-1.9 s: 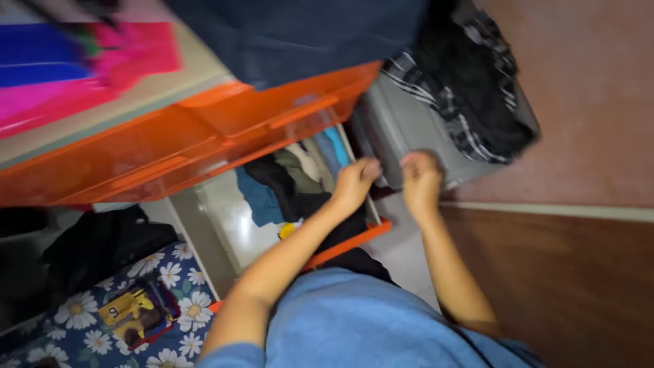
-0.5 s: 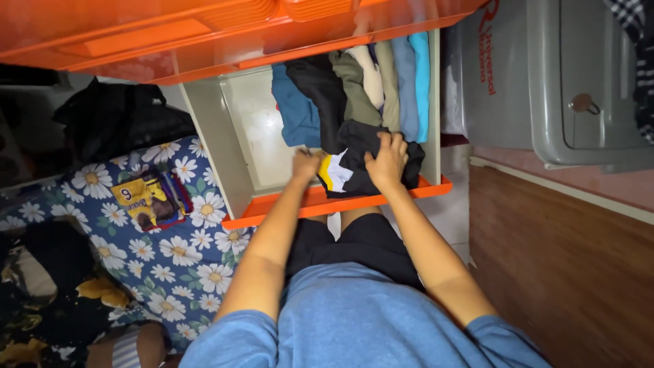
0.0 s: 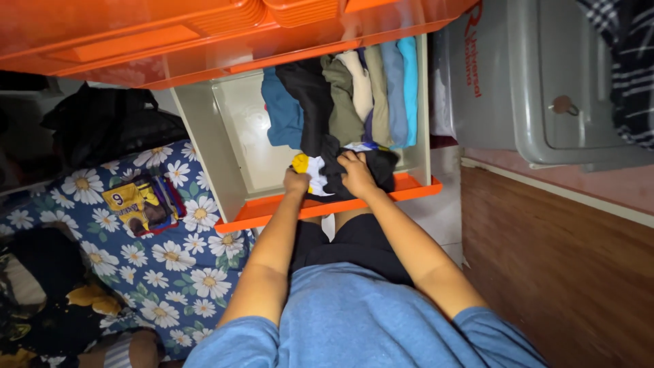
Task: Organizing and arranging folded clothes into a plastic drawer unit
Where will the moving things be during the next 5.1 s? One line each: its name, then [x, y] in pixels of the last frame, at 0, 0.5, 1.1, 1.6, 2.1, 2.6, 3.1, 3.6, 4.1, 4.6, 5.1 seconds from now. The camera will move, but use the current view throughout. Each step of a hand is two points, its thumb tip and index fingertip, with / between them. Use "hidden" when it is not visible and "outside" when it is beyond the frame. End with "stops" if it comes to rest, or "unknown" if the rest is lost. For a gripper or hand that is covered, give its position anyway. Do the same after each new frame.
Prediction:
dark gray shorts: [356, 170] [366, 138] [346, 151] [368, 162] [335, 150] [317, 119] [342, 109] [342, 181] [341, 130] [342, 141] [348, 144]
yellow and blue shorts: [300, 164] [300, 207] stops
left hand: [311, 174]/[305, 171] [365, 179]/[348, 142] [311, 136]/[307, 127] [283, 139]/[295, 134] [267, 113]/[286, 109] [266, 110]/[289, 104] [242, 139]/[228, 101] [218, 148]/[204, 134] [250, 145]/[253, 139] [279, 139]/[278, 106] [281, 138]/[276, 133]
right hand: [346, 176]/[338, 158] [373, 145]/[373, 126] [408, 136]/[425, 141] [481, 111]/[507, 111] [411, 64]/[409, 41] [417, 56]/[408, 52] [444, 90]/[455, 68] [469, 121]/[476, 109] [427, 130]/[419, 126] [402, 128]/[417, 101] [412, 126]/[423, 115]

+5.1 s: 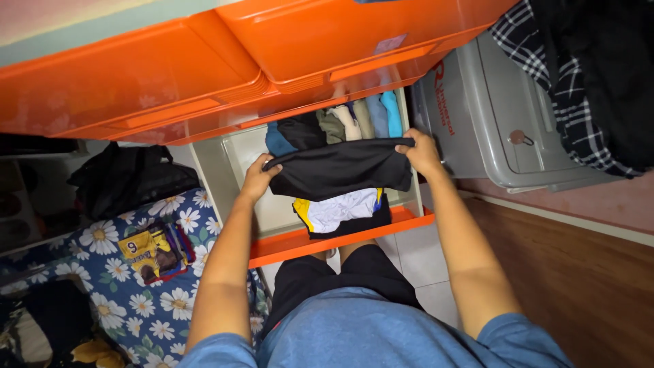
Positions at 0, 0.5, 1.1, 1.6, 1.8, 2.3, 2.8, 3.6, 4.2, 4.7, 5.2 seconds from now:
dark gray shorts: [340, 168] [359, 168] [342, 170] [418, 166] [511, 158] [519, 125] hidden hidden hidden hidden hidden
stack of folded jerseys: [155, 254] [155, 254] [155, 254] [155, 254] [155, 254] [155, 254] [155, 254] [174, 251] [173, 259] [176, 236] [489, 170]
left hand: [281, 167]/[276, 163] [342, 164]/[326, 159] [333, 165]/[319, 157] [400, 155]/[392, 125] [492, 138]/[466, 75] [462, 145]/[447, 97] [237, 208]/[212, 187] [168, 253]/[144, 261] [169, 263]/[178, 259] [177, 240]/[171, 221] [428, 179]/[410, 135]
right hand: [396, 149]/[404, 139] [384, 149]/[395, 140] [335, 164]/[338, 155] [436, 157]/[448, 125] [543, 130]/[561, 91] [515, 117]/[535, 87] [232, 210]/[218, 195] [182, 250]/[191, 231] [183, 248]/[184, 249] [215, 217]/[209, 206] [503, 155]/[483, 148]

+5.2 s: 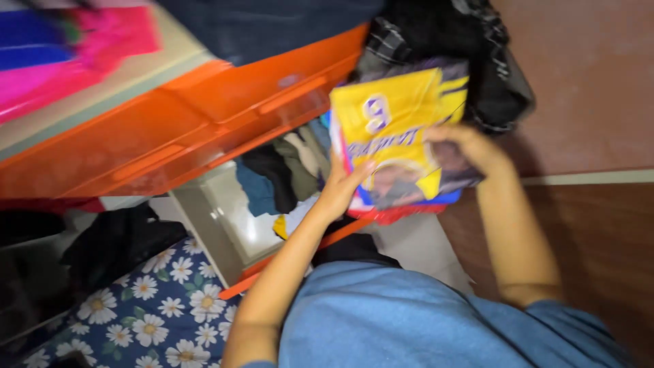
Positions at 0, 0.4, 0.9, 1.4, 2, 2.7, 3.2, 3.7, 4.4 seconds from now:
stack of folded jerseys: [401, 138] [481, 88] [473, 81] stops
white garment: [301, 213] [301, 213] [301, 213] [336, 203] [316, 209] [315, 205] [330, 179] [307, 163] [316, 177]
left hand: [371, 165]/[351, 132] [440, 106]/[415, 90] [338, 171]/[334, 166] [333, 223]/[304, 213] [310, 209]/[314, 209] [305, 209]/[307, 192] [299, 179]/[284, 173] [305, 172]/[302, 157] [303, 186]/[300, 169]
right hand: [433, 133]/[419, 132] [495, 81]/[480, 79] [573, 66]/[580, 57] [356, 202]/[362, 179] [322, 234]/[314, 227] [321, 194]/[316, 164] [347, 157]/[341, 140] [345, 171]/[346, 134] [325, 168]/[323, 171]

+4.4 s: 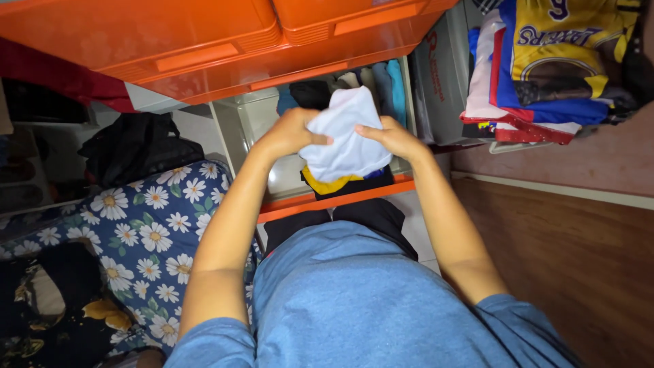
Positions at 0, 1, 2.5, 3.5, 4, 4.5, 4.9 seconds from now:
white garment: [346, 138] [377, 93] [346, 131] stops
yellow and blue shorts: [333, 182] [333, 182] [352, 151] [372, 148] [379, 115] stops
left hand: [331, 144]/[330, 126] [341, 107]/[348, 99] [307, 154]/[314, 146] [342, 170]/[382, 142] [350, 101]/[349, 94] [326, 190]/[327, 189] [338, 204]/[319, 192]
right hand: [356, 131]/[353, 132] [404, 103]/[414, 86] [376, 146]/[376, 136] [387, 158]/[387, 147] [395, 96]/[420, 78] [380, 132]/[388, 122] [373, 192]/[386, 175]

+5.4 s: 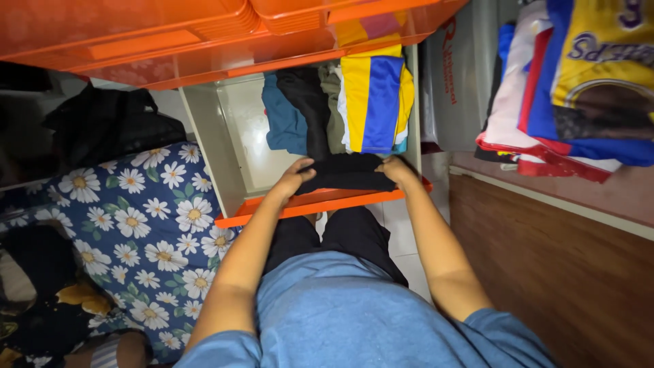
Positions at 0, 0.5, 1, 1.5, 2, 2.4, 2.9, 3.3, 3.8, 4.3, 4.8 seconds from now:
white garment: [342, 112] [342, 112] [342, 112] [342, 112] [342, 112] [342, 112] [342, 112] [288, 139] [219, 172] [283, 189] [269, 188]
yellow and blue shorts: [376, 102] [376, 102] [376, 102] [376, 102] [377, 106] [377, 112] [376, 109] [336, 153] [254, 177] [254, 167] [239, 167]
matte black garment: [345, 174] [319, 183] [297, 193] [276, 150] [282, 163] [248, 149] [303, 166] [289, 175] stops
bunch of folded blue, khaki and purple clothes: [400, 145] [400, 145] [400, 145] [400, 145] [400, 145] [400, 145] [400, 145] [400, 145] [400, 145] [400, 145] [391, 100]
left hand: [312, 170]/[312, 159] [309, 195]/[319, 181] [287, 173]/[284, 141] [309, 169]/[274, 149] [270, 165]/[272, 158] [242, 155]/[241, 141] [304, 164]/[286, 163] [315, 161]/[301, 138] [244, 176]/[239, 159] [255, 174]/[229, 159] [334, 140]/[324, 127]
right hand: [378, 168]/[379, 163] [332, 203]/[330, 174] [325, 204]/[314, 176] [301, 194]/[292, 162] [377, 102]/[420, 72] [374, 113]/[409, 56] [374, 109]/[401, 78] [340, 152]/[343, 120] [257, 167]/[260, 139] [361, 131]/[363, 120] [383, 127]/[418, 103]

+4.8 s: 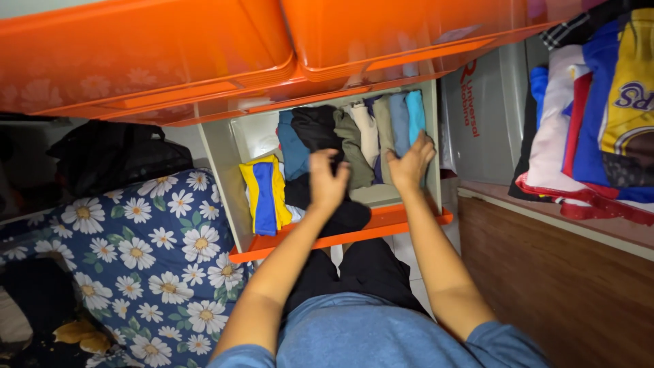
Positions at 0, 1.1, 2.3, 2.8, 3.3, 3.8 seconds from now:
bunch of folded blue, khaki and purple clothes: [400, 128] [387, 164] [366, 201] stops
cream folded garment: [365, 133] [365, 133] [344, 144] [372, 161] [375, 163] [339, 158]
olive green folded garment: [352, 150] [352, 150] [352, 150] [352, 150] [341, 129] [311, 141]
left hand: [345, 164]/[334, 153] [371, 207]/[365, 155] [349, 184]/[322, 158] [360, 206]/[369, 190] [341, 168]/[326, 152] [304, 170]/[284, 162]
right hand: [390, 151]/[424, 129] [371, 181]/[373, 177] [350, 149]/[331, 131] [378, 192]/[377, 179] [355, 184]/[362, 164] [320, 142]/[302, 104]

